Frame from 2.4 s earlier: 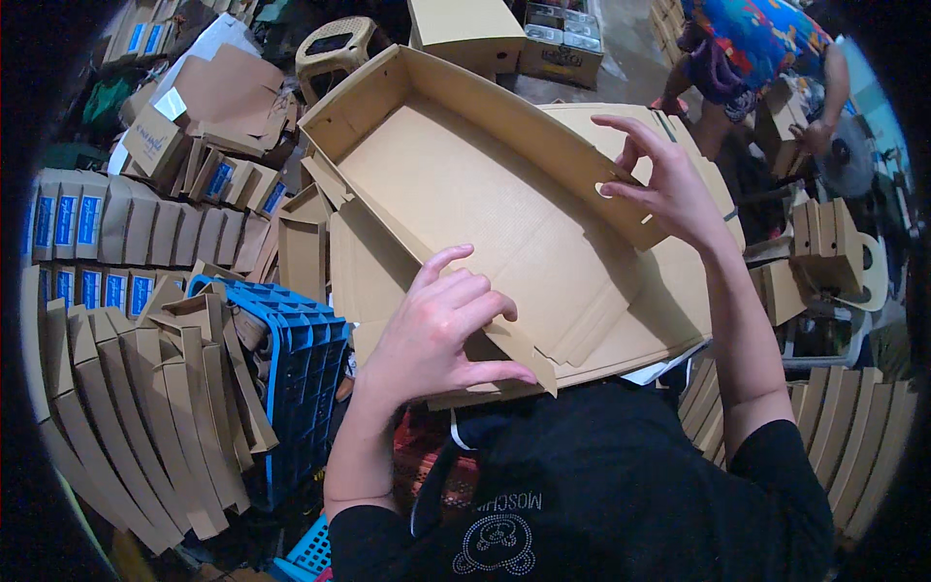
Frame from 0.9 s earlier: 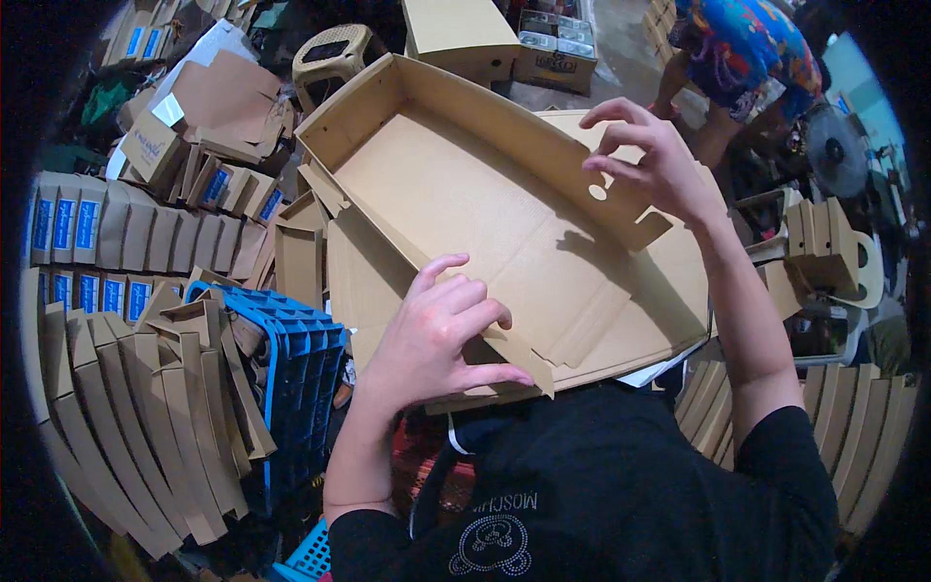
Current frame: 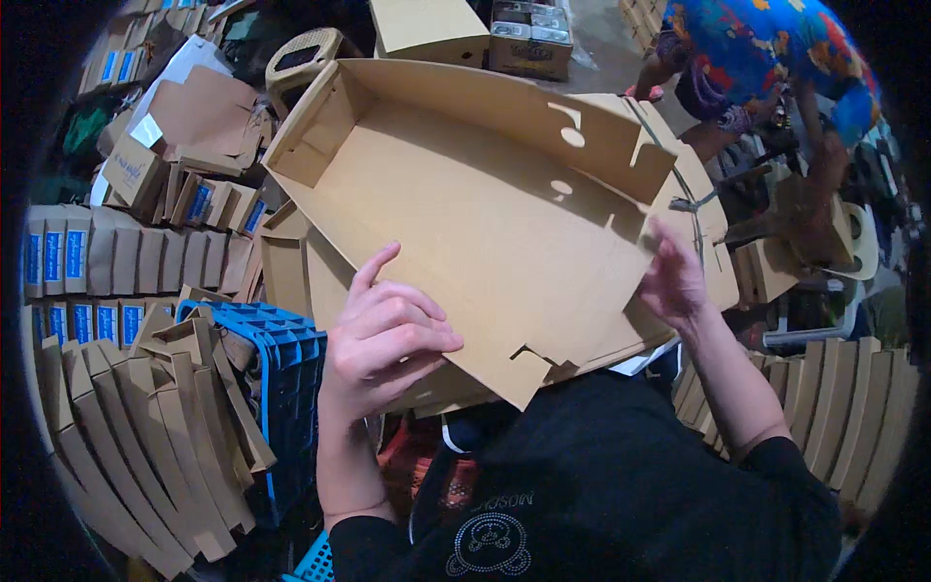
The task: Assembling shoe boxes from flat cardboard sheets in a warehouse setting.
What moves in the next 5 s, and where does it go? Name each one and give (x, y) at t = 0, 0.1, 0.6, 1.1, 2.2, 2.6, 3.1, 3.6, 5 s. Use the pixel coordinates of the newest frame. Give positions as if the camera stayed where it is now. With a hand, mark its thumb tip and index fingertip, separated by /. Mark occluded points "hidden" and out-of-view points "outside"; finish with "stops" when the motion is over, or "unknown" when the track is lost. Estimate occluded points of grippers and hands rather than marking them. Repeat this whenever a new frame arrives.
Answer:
brown cardboard shoe box: (465, 226) (468, 226) (461, 223) (458, 217) (459, 216) (457, 219) (446, 225) (459, 238) (430, 213)
left hand: (453, 351)/(454, 341) (462, 355)/(465, 343) (468, 356)/(470, 346) (475, 355)/(475, 345) (473, 359)/(478, 348) (471, 360)/(475, 351) (486, 372)/(479, 349) (490, 374)/(467, 347) (509, 320)/(514, 273)
right hand: (651, 218)/(622, 213) (624, 227)/(605, 217) (613, 237)/(600, 225) (611, 277)/(616, 250) (584, 247)/(555, 212) (581, 251)/(550, 221) (705, 217)/(685, 198) (659, 180)/(649, 111) (551, 333)/(537, 280)

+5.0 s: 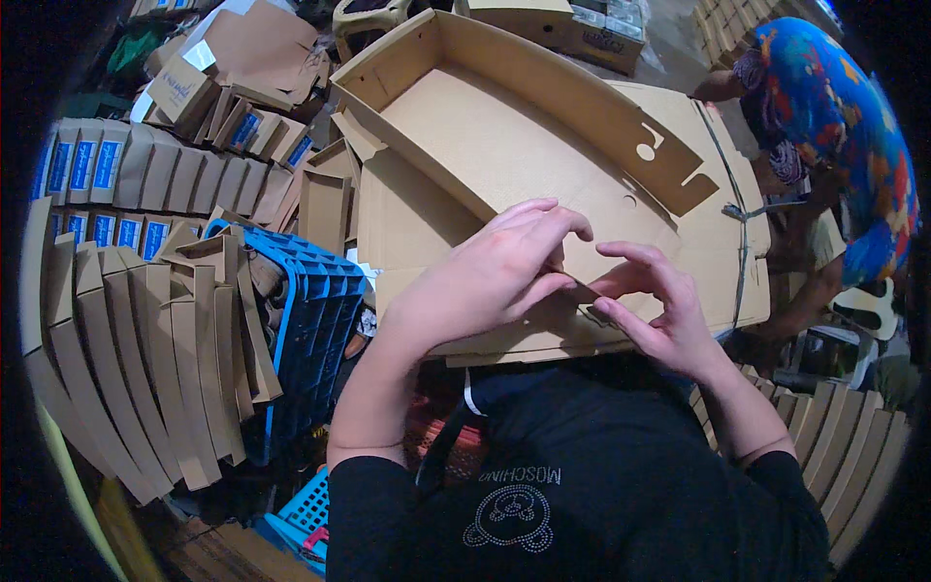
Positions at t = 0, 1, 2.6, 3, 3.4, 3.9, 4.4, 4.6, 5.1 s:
brown cardboard shoe box: (509, 160) (517, 150) (497, 148) (487, 133) (502, 126) (510, 123) (509, 127) (516, 127) (540, 149)
left hand: (567, 282)/(584, 235) (518, 257)/(519, 212) (498, 280)/(497, 260) (433, 205)/(407, 212) (477, 213)/(454, 212) (493, 231)/(486, 217) (473, 215)/(468, 191) (493, 275)/(489, 203) (469, 279)/(522, 258)
right hand: (604, 304)/(602, 247) (615, 286)/(618, 236) (639, 195)/(636, 171) (587, 218)/(611, 205) (574, 223)/(590, 210) (573, 227)/(590, 184) (625, 305)/(617, 266) (627, 268)/(627, 248) (671, 157)/(641, 144)

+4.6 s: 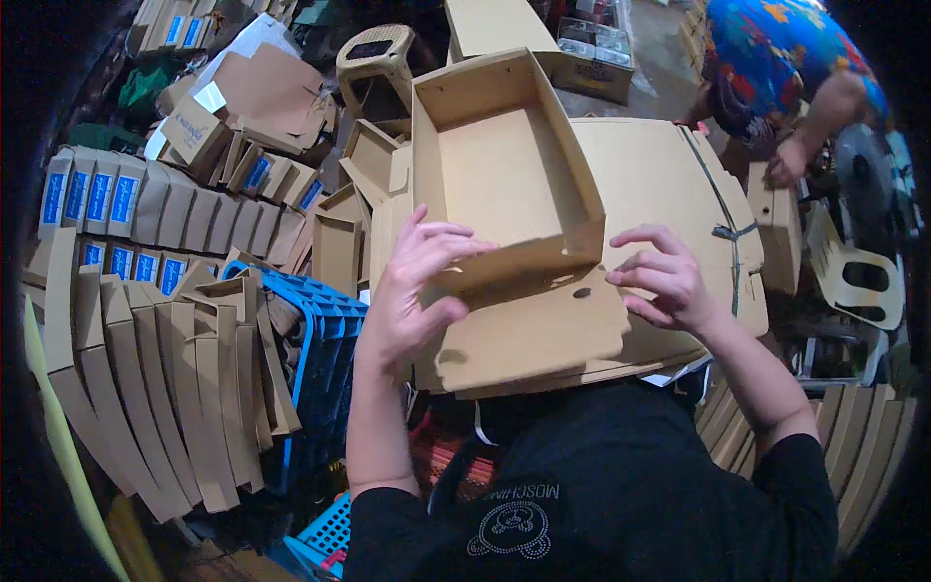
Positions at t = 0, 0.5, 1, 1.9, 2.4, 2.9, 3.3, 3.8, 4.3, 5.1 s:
brown cardboard shoe box: (505, 178) (530, 195) (557, 158) (585, 173) (597, 187) (576, 196) (569, 172) (588, 167) (595, 164) (579, 147)
left hand: (491, 313)/(485, 248) (472, 317)/(517, 296) (433, 267)/(358, 209) (421, 212)/(351, 184) (315, 228)/(364, 176) (373, 202)/(369, 187) (368, 204)/(358, 188) (325, 216)/(364, 174) (338, 220)/(362, 179) (366, 215)/(347, 198)
right hand: (618, 298)/(617, 280) (654, 188)/(629, 176) (655, 203)/(635, 174) (530, 319)/(533, 312) (517, 328)/(515, 311) (528, 346)/(521, 325) (520, 327)/(521, 301) (531, 305)/(529, 270) (531, 307)/(526, 279) (535, 300)/(524, 271)

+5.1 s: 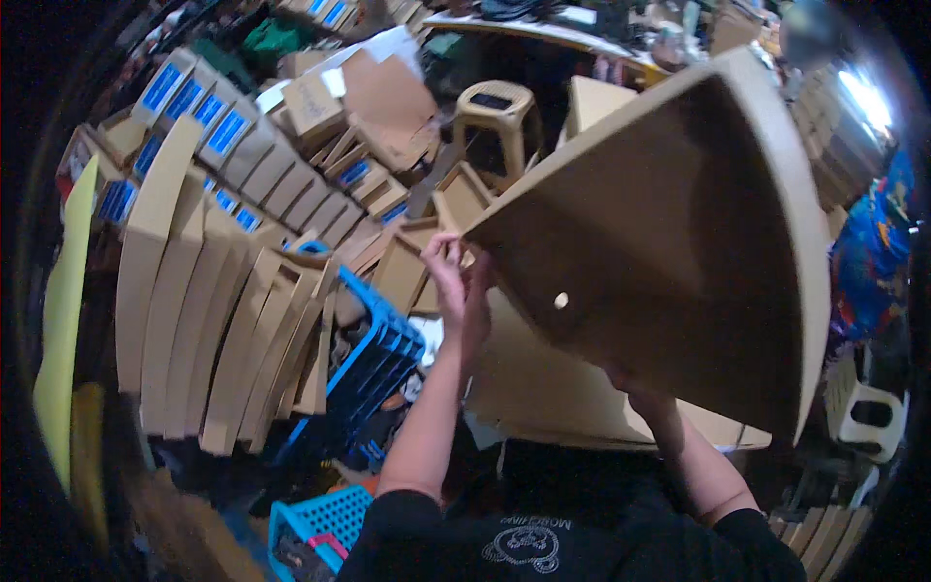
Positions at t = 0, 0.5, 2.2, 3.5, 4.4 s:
brown cardboard shoe box: (662, 255) (623, 211) (533, 243) (637, 262) (650, 281)
left hand: (478, 253)/(461, 232) (479, 267)/(483, 260) (421, 272)/(423, 251) (481, 254)/(482, 249) (490, 262)/(491, 251)
right hand: (593, 367)/(589, 342) (610, 328)/(686, 249) (570, 343)/(589, 326) (591, 352)/(578, 342) (593, 372)/(600, 349)

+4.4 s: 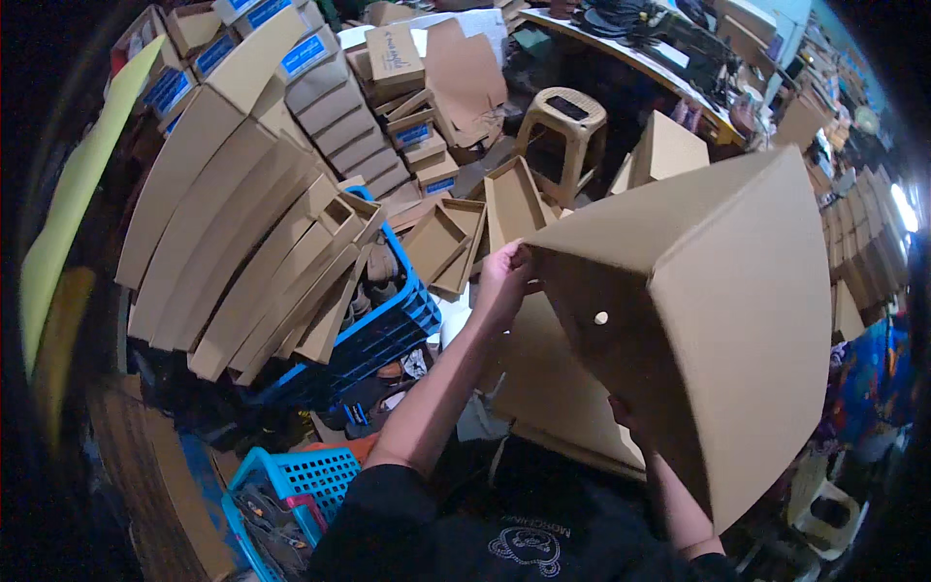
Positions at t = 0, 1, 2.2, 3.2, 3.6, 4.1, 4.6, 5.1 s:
brown cardboard shoe box: (684, 320) (697, 328) (708, 294) (711, 298) (715, 308) (702, 316) (695, 315) (714, 309)
left hand: (540, 257)/(542, 247) (551, 254)/(554, 241) (585, 313)/(566, 248) (584, 297)/(571, 256) (591, 294)/(578, 254) (562, 260)/(560, 245) (555, 258)/(554, 240) (578, 300)/(585, 271)
right hand: (605, 392)/(616, 372) (632, 429)/(648, 407) (619, 374)/(621, 351) (616, 374)/(626, 354) (606, 382)/(608, 366) (604, 381)/(611, 369) (605, 392)/(613, 377) (613, 379)/(625, 356)

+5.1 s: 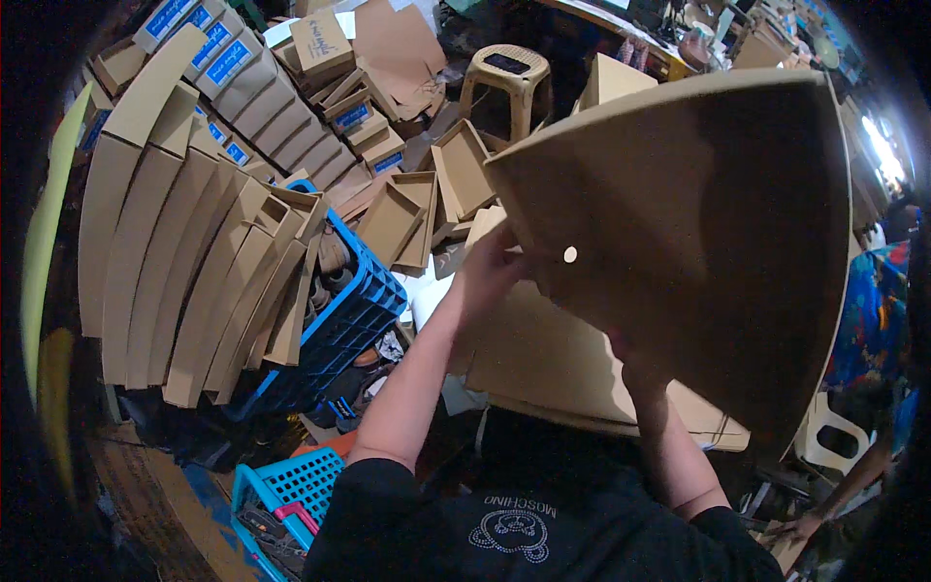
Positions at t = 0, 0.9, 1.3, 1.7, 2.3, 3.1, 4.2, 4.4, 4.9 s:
brown cardboard shoe box: (684, 247) (678, 249) (631, 240) (582, 248) (576, 249) (577, 250) (660, 323) (669, 332) (677, 384)
left hand: (534, 256)/(538, 225) (522, 230)/(518, 229) (493, 233)/(475, 263) (483, 224)/(451, 244) (461, 224)/(458, 201) (463, 213)/(486, 220) (586, 301)/(570, 244) (444, 155)/(461, 157) (466, 235)/(458, 226)
right hand: (586, 334)/(594, 308) (587, 325)/(597, 300) (631, 347)/(611, 325) (753, 316)/(743, 283) (664, 242)/(685, 197) (657, 227)/(666, 192) (748, 315)/(750, 295) (753, 325)/(760, 310) (766, 357)/(781, 345)

